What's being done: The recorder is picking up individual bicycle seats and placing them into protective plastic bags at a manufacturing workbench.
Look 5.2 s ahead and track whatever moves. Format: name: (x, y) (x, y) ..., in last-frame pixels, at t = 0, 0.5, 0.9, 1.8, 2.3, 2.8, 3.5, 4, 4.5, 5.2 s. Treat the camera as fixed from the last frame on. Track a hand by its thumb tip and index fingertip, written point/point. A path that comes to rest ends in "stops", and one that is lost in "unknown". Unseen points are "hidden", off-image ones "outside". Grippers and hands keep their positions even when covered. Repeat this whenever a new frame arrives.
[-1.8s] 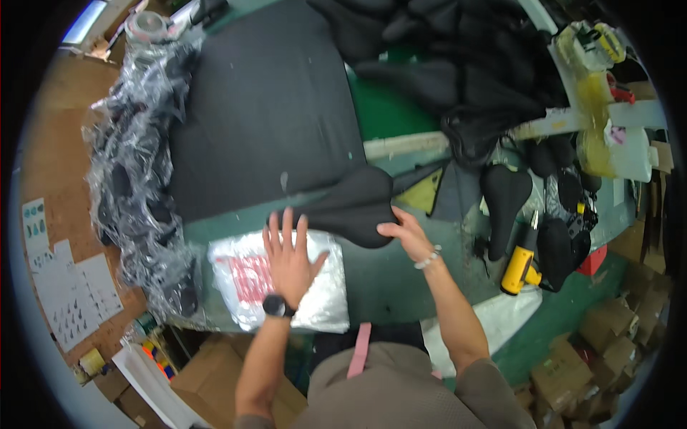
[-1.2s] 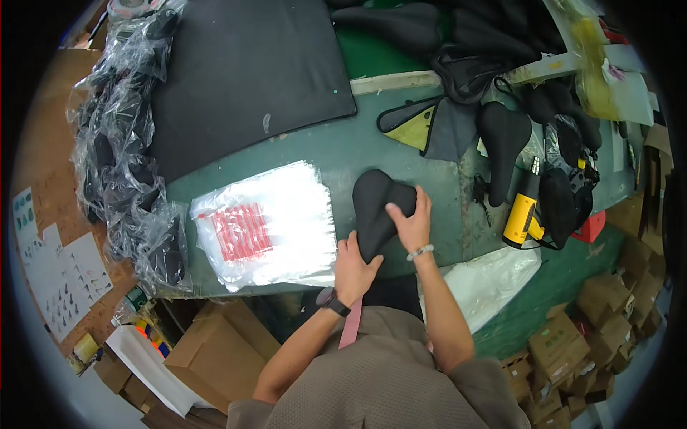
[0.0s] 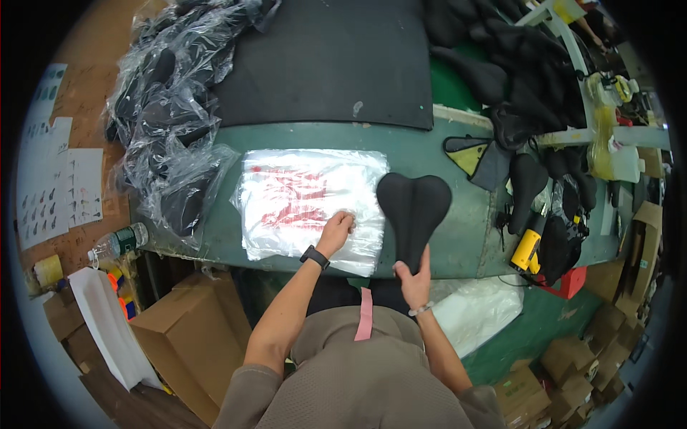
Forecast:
black bicycle seat: (413, 212) (351, 202) (207, 178) (262, 48) hidden hidden hidden hidden hidden hidden
black bicycle seat: (515, 123) (515, 123) (515, 123) (469, 159) (447, 222) (445, 221) (439, 221) (439, 213) (365, 222) (320, 168)
clear plastic bag: (311, 209) (313, 170) (202, 168) (257, 38) hidden hidden hidden hidden hidden hidden
clear plastic bag: hidden hidden (316, 201) (316, 201) (316, 201) (316, 201) (316, 201) (318, 207) (311, 205) (324, 178)
left hand: (350, 216)/(353, 219) (351, 272)/(354, 263) (227, 189)/(238, 178) (452, 204)/(432, 166) (408, 230)/(420, 210) (440, 245)/(452, 222) (411, 216)/(410, 193) (352, 228)/(353, 227) (325, 207)/(333, 215) (325, 279)/(329, 288)
right hand: (399, 260)/(421, 238) (386, 240)/(392, 221) (290, 242)/(290, 213) (491, 183)/(476, 178) (464, 244)/(442, 239) (416, 262)/(422, 249) (424, 256)/(426, 245) (419, 265)/(439, 242) (383, 266)/(395, 229) (348, 211)/(345, 202)

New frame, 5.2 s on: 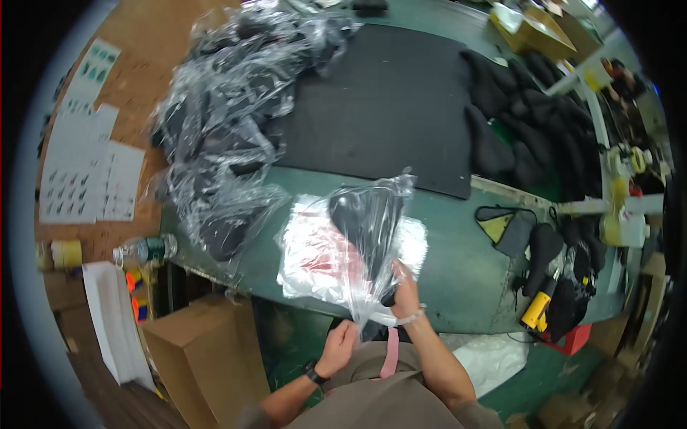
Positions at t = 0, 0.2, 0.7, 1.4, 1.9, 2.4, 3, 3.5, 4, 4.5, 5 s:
black bicycle seat: (367, 227) (335, 222) (297, 121) hidden hidden hidden hidden hidden hidden hidden hidden
black bicycle seat: (488, 147) (488, 147) (493, 155) (473, 259) (400, 263) (436, 244) (231, 152) hidden hidden hidden hidden
black bicycle seat: (526, 166) (526, 166) (526, 166) (526, 166) (526, 166) (526, 166) (505, 171) (485, 181) (465, 260) (398, 267) (408, 228)
clear plastic bag: (370, 238) (335, 230) (291, 115) hidden hidden hidden hidden hidden hidden hidden hidden
clear plastic bag: hidden hidden (375, 252) (350, 260) (353, 259) (429, 250) (228, 150) hidden hidden hidden hidden
clear plastic bag: hidden hidden hidden hidden hidden hidden (358, 251) (357, 253) (360, 254) (360, 252) (415, 236)
left hand: (356, 326)/(359, 334) (328, 280)/(340, 277) (361, 247)/(356, 238) (376, 269)/(377, 268) (363, 254)/(366, 258) (395, 343)/(399, 336) (269, 184)/(276, 181) (382, 278)/(375, 280) (384, 264)/(385, 271) (401, 273)/(402, 270) (378, 292)/(382, 287)
right hand: (387, 269)/(383, 259) (345, 285)/(355, 265) (489, 160)/(492, 178) (473, 268)/(492, 265) (403, 299)/(425, 271) (422, 290)/(424, 277) (502, 197)/(512, 181) (496, 210)/(505, 191) (444, 305)/(466, 283) (401, 309)/(418, 278) (400, 275)/(399, 271)

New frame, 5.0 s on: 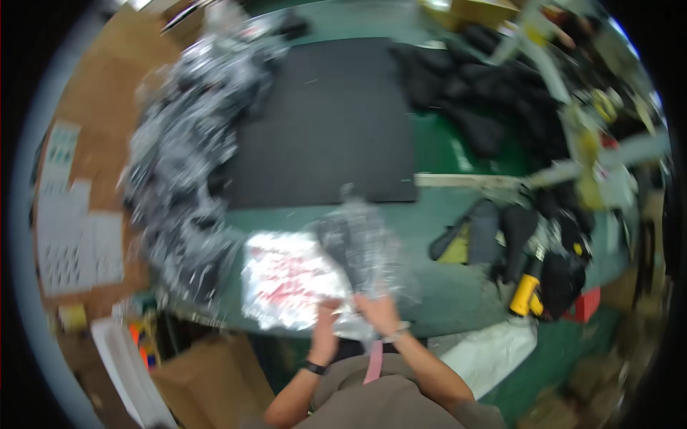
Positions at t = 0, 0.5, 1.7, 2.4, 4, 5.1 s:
black bicycle seat: (352, 249) (191, 175) hidden hidden hidden hidden
black bicycle seat: (477, 129) (468, 130) (421, 267) (399, 300) (347, 328) (345, 404)
clear plastic bag: (360, 255) (186, 173) hidden hidden hidden hidden
clear plastic bag: hidden (317, 284) (313, 283) (292, 282) stops
left hand: (334, 315)/(341, 309) (291, 260)/(288, 256) (345, 292)/(339, 289) (396, 306)/(385, 284) (353, 325)/(352, 306) (366, 398)/(350, 381)
right hand: (354, 296)/(357, 290) (484, 142)/(502, 156) (413, 293)/(417, 288) (424, 359)/(421, 365) (382, 373)/(376, 361) (413, 407)/(396, 394)

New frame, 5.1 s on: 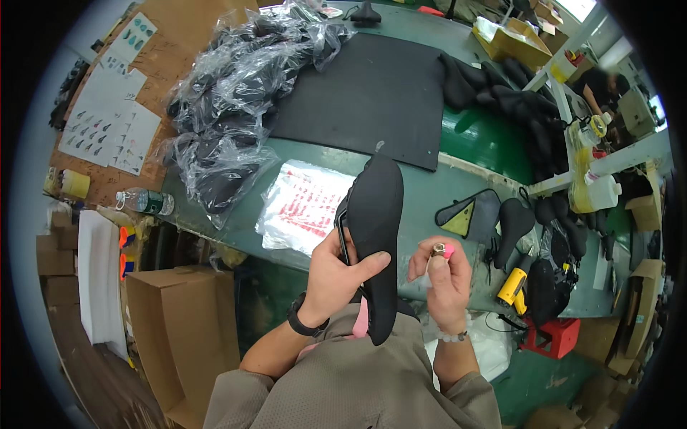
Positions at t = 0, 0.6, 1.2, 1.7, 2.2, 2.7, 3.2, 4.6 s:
black bicycle seat: (375, 231) (377, 221) (378, 219) (375, 218) (372, 215) (374, 217) (371, 228) (390, 235)
clear plastic bag: (303, 209) (303, 209) (303, 209) (303, 209) (303, 209) (303, 209) (303, 209) (325, 218)
pink and white lighter: (442, 251) (405, 239) (409, 231) (409, 231) (388, 230) (415, 221) (450, 251) (449, 257)
left hand: (386, 254)/(370, 242) (390, 250)/(371, 240) (391, 251)/(371, 241) (388, 251)/(366, 239) (386, 250)/(363, 236) (386, 250)/(363, 239) (371, 231)/(374, 228) (365, 239)/(367, 243)
right hand: (434, 256)/(417, 248) (391, 239)/(403, 230) (399, 229)/(407, 224) (391, 227)/(403, 223) (391, 230)/(398, 227) (411, 215)/(410, 221) (447, 251)/(451, 247) (382, 282)/(407, 260)

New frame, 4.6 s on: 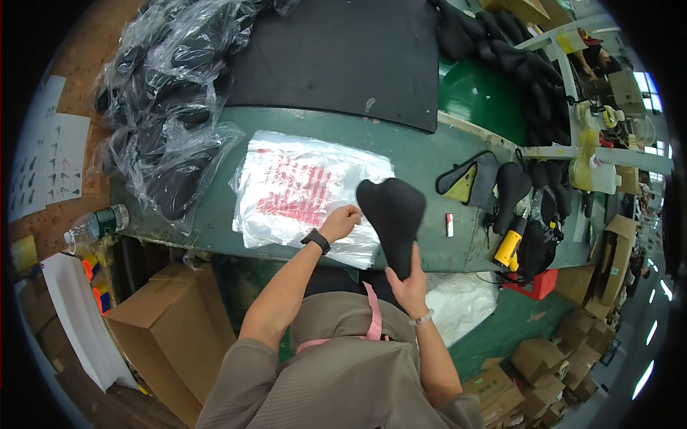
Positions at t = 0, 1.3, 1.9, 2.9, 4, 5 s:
black bicycle seat: (394, 214) (156, 121) hidden hidden hidden hidden
black bicycle seat: hidden (502, 47) (499, 56) (403, 180) (214, 63) hidden
black bicycle seat: (453, 38) (453, 38) (453, 38) (453, 38) (468, 56) (432, 157)
clear plastic bag: (309, 196) (164, 127) hidden hidden hidden hidden
clear plastic bag: hidden (335, 187) (329, 183) (332, 185) (214, 63) hidden
clear plastic bag: hidden hidden hidden hidden (418, 143) (322, 169)
left hand: (358, 214)/(360, 216) (174, 135)/(185, 131) (353, 216)/(343, 214) (340, 175)/(344, 176) (313, 110)/(295, 99) (314, 201)/(292, 197)
right hand: (393, 269)/(417, 242) (423, 173)/(424, 164) (489, 72)/(482, 75) (411, 235)/(415, 204) (468, 72)/(471, 83) (444, 160)/(452, 142)

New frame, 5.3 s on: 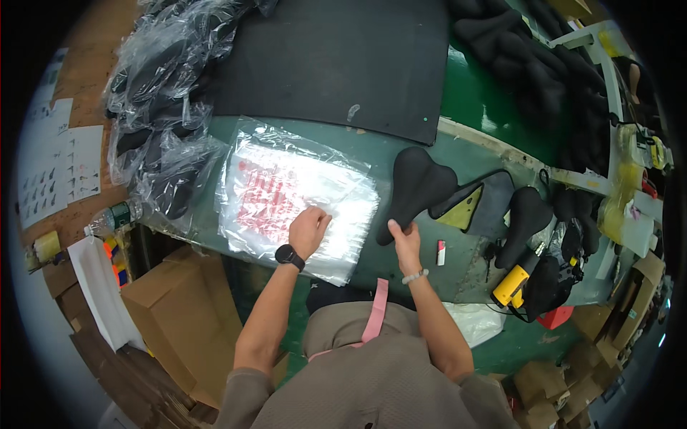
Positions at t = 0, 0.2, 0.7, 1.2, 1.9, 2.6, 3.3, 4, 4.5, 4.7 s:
black bicycle seat: (416, 188) (416, 185) (358, 200) (349, 214) (333, 200) (213, 119) hidden hidden hidden hidden
black bicycle seat: hidden hidden hidden hidden hidden hidden (377, 157) (368, 181) (371, 176) (376, 176)
black bicycle seat: hidden hidden hidden hidden hidden (530, 95) (530, 95) (530, 95) (505, 97) (492, 127)
black bicycle seat: hidden hidden hidden hidden hidden hidden hidden (577, 98) (569, 82) (569, 82)
clear plastic bag: (298, 196) (294, 198) (285, 205) (275, 211) (330, 203) (234, 104) hidden hidden hidden hidden
left hand: (331, 219)/(323, 220) (330, 215)/(323, 213) (332, 216)/(333, 218) (298, 214)/(299, 212) (367, 259)/(369, 252) (195, 139)/(218, 126) (343, 158)/(340, 156) (336, 175)/(337, 174) (344, 176)/(338, 169) (351, 181)/(338, 168)
right hand: (393, 220)/(401, 214) (399, 213)/(399, 211) (376, 263)/(396, 222) (376, 270)/(379, 234) (360, 260)/(369, 218) (506, 113)/(499, 124) (554, 115)/(544, 116) (568, 102)/(570, 115) (503, 91)/(500, 100) (488, 124)/(491, 129)

